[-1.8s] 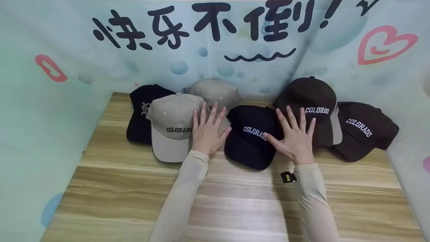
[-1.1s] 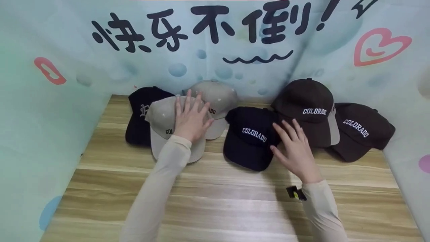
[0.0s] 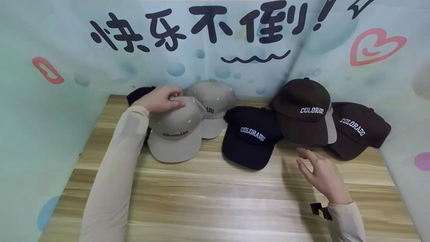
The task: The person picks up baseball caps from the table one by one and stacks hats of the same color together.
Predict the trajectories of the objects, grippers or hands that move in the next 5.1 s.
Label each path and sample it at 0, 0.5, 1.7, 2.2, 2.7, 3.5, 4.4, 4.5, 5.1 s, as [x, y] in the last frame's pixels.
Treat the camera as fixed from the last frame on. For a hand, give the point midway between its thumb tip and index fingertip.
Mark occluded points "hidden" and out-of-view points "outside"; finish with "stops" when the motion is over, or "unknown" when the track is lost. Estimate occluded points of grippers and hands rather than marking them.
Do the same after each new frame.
beige COLORADO cap: [176, 129] [178, 136] [191, 166] [192, 165] [198, 156] stops
left hand: [181, 99] [185, 106] [193, 132] [197, 131] [207, 118] [217, 89] [217, 85] [217, 84] [207, 84]
right hand: [296, 151] [297, 152] [293, 156] [291, 157] [291, 158] [288, 160] [278, 148] [276, 145] [241, 152]

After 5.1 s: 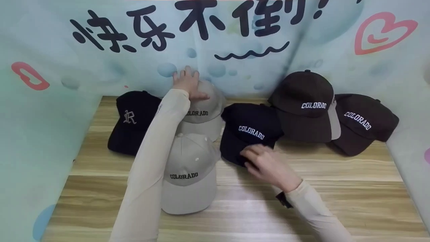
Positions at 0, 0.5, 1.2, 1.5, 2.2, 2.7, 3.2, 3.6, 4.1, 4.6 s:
beige COLORADO cap: [202, 111] [199, 109] [193, 94] [190, 89] [178, 88] [166, 103] [171, 151] [182, 165] stops
left hand: [202, 83] [198, 81] [200, 68] [197, 60] [176, 53] [166, 65] [180, 117] [187, 133] [187, 130] [170, 133]
right hand: [242, 155] [207, 192] [201, 184] [199, 180] [200, 181] [203, 178] [224, 168] [238, 162] [244, 162] [271, 154]

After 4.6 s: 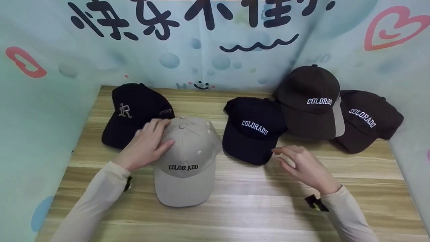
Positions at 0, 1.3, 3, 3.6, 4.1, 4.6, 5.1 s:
grey cap with R logo: [339, 120] [339, 120] [341, 107] [369, 96] [362, 100] [356, 79] [335, 69]
brown COLORADO cap: [310, 102] [310, 102] [312, 107] [315, 130] stops
left hand: [172, 126] [158, 175] [162, 180] stops
right hand: [275, 151] [349, 103] [347, 82] [393, 69] [369, 77] [360, 45] [350, 35]

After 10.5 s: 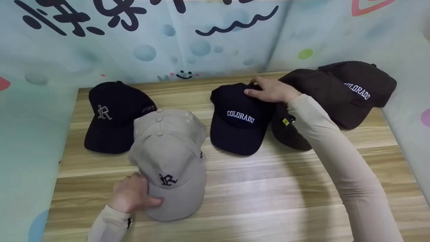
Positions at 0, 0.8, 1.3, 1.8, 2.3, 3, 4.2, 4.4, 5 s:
navy COLORADO cap: [241, 118] [240, 113] [233, 141] [232, 139] [233, 135] stops
black cap with R logo: [116, 116] [116, 116] [116, 116] [116, 116] [116, 116] [116, 116] [122, 123] [120, 126] [105, 131]
left hand: [152, 192] [152, 192] [152, 190] [152, 189] [127, 152] [117, 97] [123, 84] [117, 86] [96, 84]
right hand: [246, 82] [236, 93] [230, 101] [228, 96] [250, 131] [254, 151] [248, 161] [249, 160] [244, 158]

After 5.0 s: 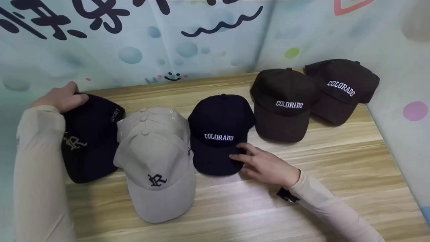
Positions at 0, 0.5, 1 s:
black cap with R logo: [91, 137] [77, 132] hidden
left hand: [80, 89] [57, 94] unknown

